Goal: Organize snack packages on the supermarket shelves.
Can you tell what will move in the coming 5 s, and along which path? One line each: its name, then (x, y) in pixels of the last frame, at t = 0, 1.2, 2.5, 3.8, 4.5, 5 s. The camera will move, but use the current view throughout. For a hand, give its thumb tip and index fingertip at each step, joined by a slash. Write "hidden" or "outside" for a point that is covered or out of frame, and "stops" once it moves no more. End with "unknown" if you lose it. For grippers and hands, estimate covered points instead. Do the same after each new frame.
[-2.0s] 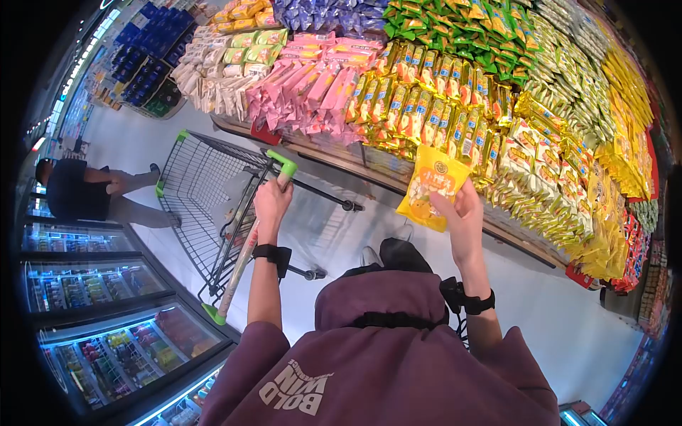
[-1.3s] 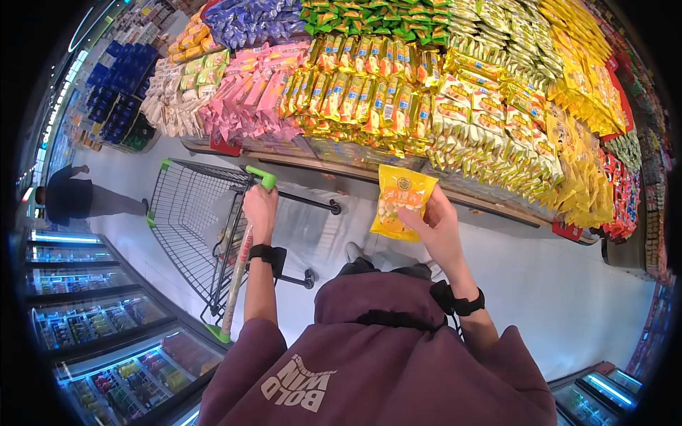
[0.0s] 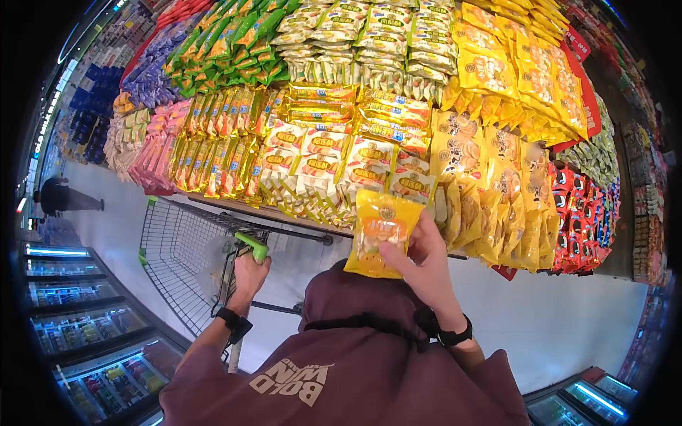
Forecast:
yellow bag of mini bun biscuits: (383, 234) (380, 209) (343, 170) (357, 161) (376, 191) (495, 199)
shopping cart with green trim: (194, 261) (212, 253) stops
left hand: (266, 256)/(260, 258) (191, 177)/(199, 197) (339, 195)/(347, 160) (342, 187)/(343, 176) (370, 198)/(375, 186) (465, 186)/(463, 204)
right hand: (382, 246)/(395, 214) (381, 223)/(391, 187) (352, 181)/(360, 145) (364, 168)/(356, 154) (386, 223)/(388, 176) (508, 236)/(508, 176)

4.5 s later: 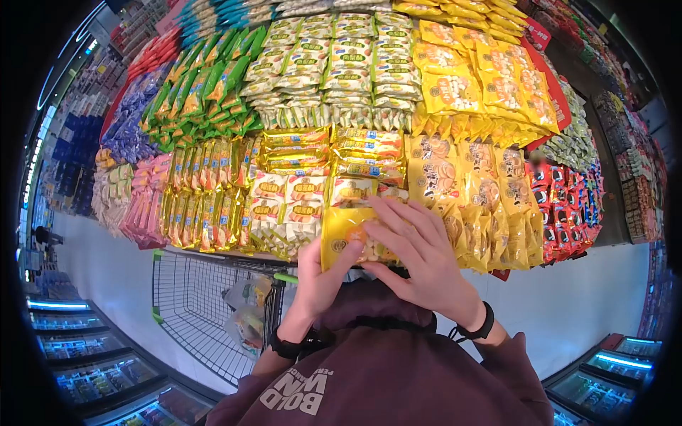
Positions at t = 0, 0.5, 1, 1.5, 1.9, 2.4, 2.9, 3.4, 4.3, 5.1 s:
yellow bag of mini bun biscuits: (360, 236) (468, 224) (520, 181) (498, 38) outside outside stops
left hand: (356, 241)/(359, 228) (443, 215)/(444, 230) (484, 175)/(488, 192) (493, 17)/(496, 36) outside outside outside (469, 1)/outside (470, 16)/outside (448, 18)/outside
right hand: (374, 263)/(370, 223) (490, 251)/(481, 200) (550, 202)/(547, 153) (531, 56)/(521, 22) outside outside outside outside (486, 13)/outside (484, 26)/outside

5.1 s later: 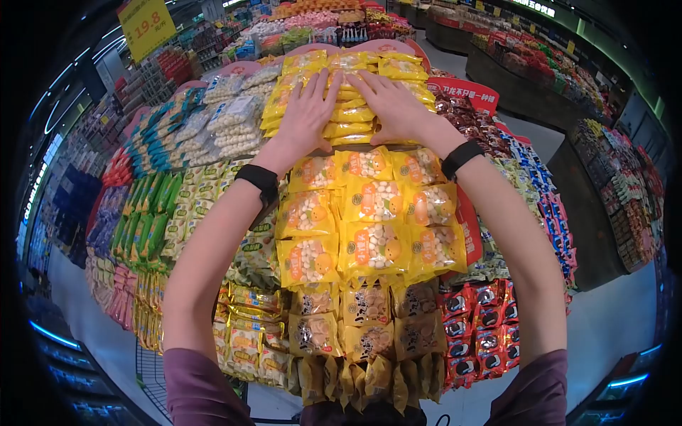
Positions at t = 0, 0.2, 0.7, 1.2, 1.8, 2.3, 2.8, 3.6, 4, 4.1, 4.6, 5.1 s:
shopping cart with green trim: (152, 378) (152, 378) (152, 378) (152, 378) (184, 418) (180, 417) (181, 404) (175, 390) (173, 384) (178, 384) (184, 390) (186, 396)
left hand: (329, 144)/(341, 72) (339, 141)/(337, 69) (338, 130)/(312, 81) (217, 377)/(227, 370) outside stops
right hand: (373, 139)/(349, 75) (362, 129)/(354, 74) (351, 118)/(352, 70) (397, 276)/(366, 233) outside outside outside unknown

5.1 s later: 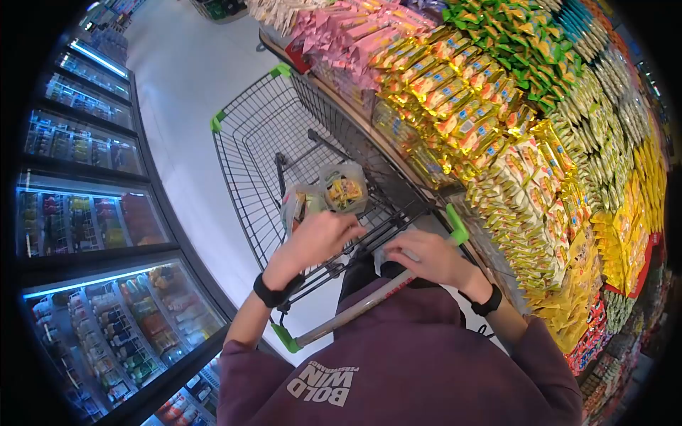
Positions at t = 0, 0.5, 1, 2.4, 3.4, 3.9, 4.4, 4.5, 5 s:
small white and gold pastry packet: hidden hidden hidden (513, 316) (571, 308) (574, 272) (574, 264) (577, 263) (576, 258)
left hand: (360, 233)/(348, 231) (305, 223)/(298, 217) (311, 234)/(302, 225) (509, 306)/(509, 297) (565, 303)/(576, 294) (572, 267)/(578, 242) (563, 263)/(567, 249) (571, 265)/(574, 250) (579, 257)/(583, 241)
right hand: (393, 256)/(389, 249) (337, 188)/(339, 184) (328, 193)/(323, 187) (511, 326)/(513, 310) (570, 314)/(578, 308) (564, 291)/(584, 280) (576, 274)/(586, 262) (576, 272)/(583, 259) (568, 269)/(568, 251)

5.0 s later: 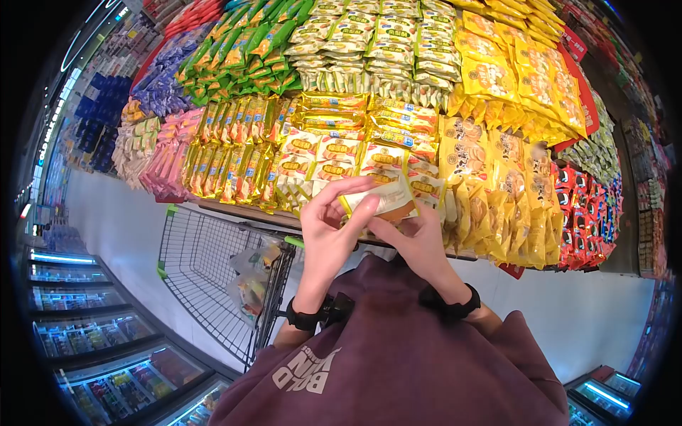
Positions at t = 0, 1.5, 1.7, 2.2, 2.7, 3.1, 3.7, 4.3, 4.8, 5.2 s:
small white and gold pastry packet: (379, 202) (381, 211) (387, 212) (384, 206) (378, 215) (379, 216) (363, 217) (370, 212) (389, 185) (423, 192)
small white and gold pastry packet: (424, 186) (424, 186) (424, 186) (424, 186) (424, 186) (424, 186) (424, 186) (425, 184) (428, 184) (419, 163)
left hand: (374, 202)/(369, 177) (377, 232)/(371, 200) (388, 237)/(380, 200) (379, 224)/(377, 190) (368, 223)/(369, 203) (368, 226)/(368, 207) (361, 218)/(355, 197) (366, 217)/(359, 195) (405, 189)/(392, 169) (421, 212)/(424, 188)
right hand: (370, 225)/(371, 201) (394, 223)/(401, 194) (393, 226)/(402, 190) (391, 228)/(387, 210) (388, 226)/(395, 198) (387, 231)/(392, 207) (432, 205)/(432, 181) (422, 198)/(424, 170) (432, 200)/(431, 173) (424, 177)/(424, 155)

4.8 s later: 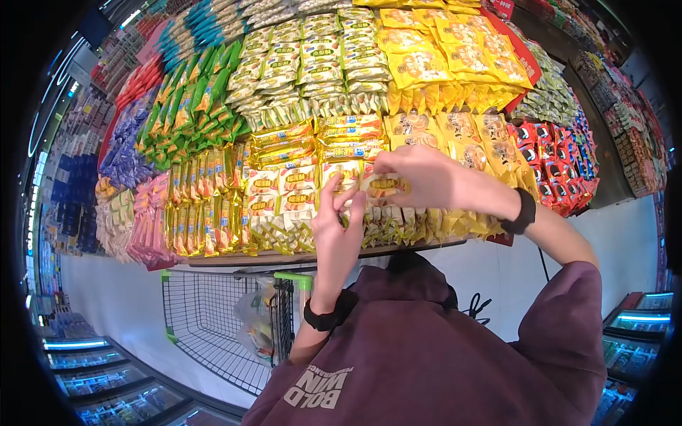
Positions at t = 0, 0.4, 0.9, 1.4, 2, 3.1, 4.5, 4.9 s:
small white and gold pastry packet: (350, 198) (385, 194) stops
small white and gold pastry packet: (385, 185) (373, 168) (378, 170) stops
yellow-brown cookie bag with black lettering: (411, 127) (411, 127) (411, 127) hidden hidden (419, 142) (390, 190) (419, 131)
left hand: (364, 197)/(347, 182) (388, 213)/(384, 190) (387, 213)/(384, 193) (392, 212)/(380, 182) (394, 216)/(382, 184) (401, 219)/(398, 185) (371, 177)/(364, 162) (377, 196)/(368, 181)
right hand: (392, 199)/(384, 175) (382, 180)/(376, 159) (387, 177)/(383, 163) (364, 159)/(366, 145) (380, 141)/(380, 131) (430, 146)/(431, 129) (397, 179)/(391, 162) (427, 127)/(427, 114)

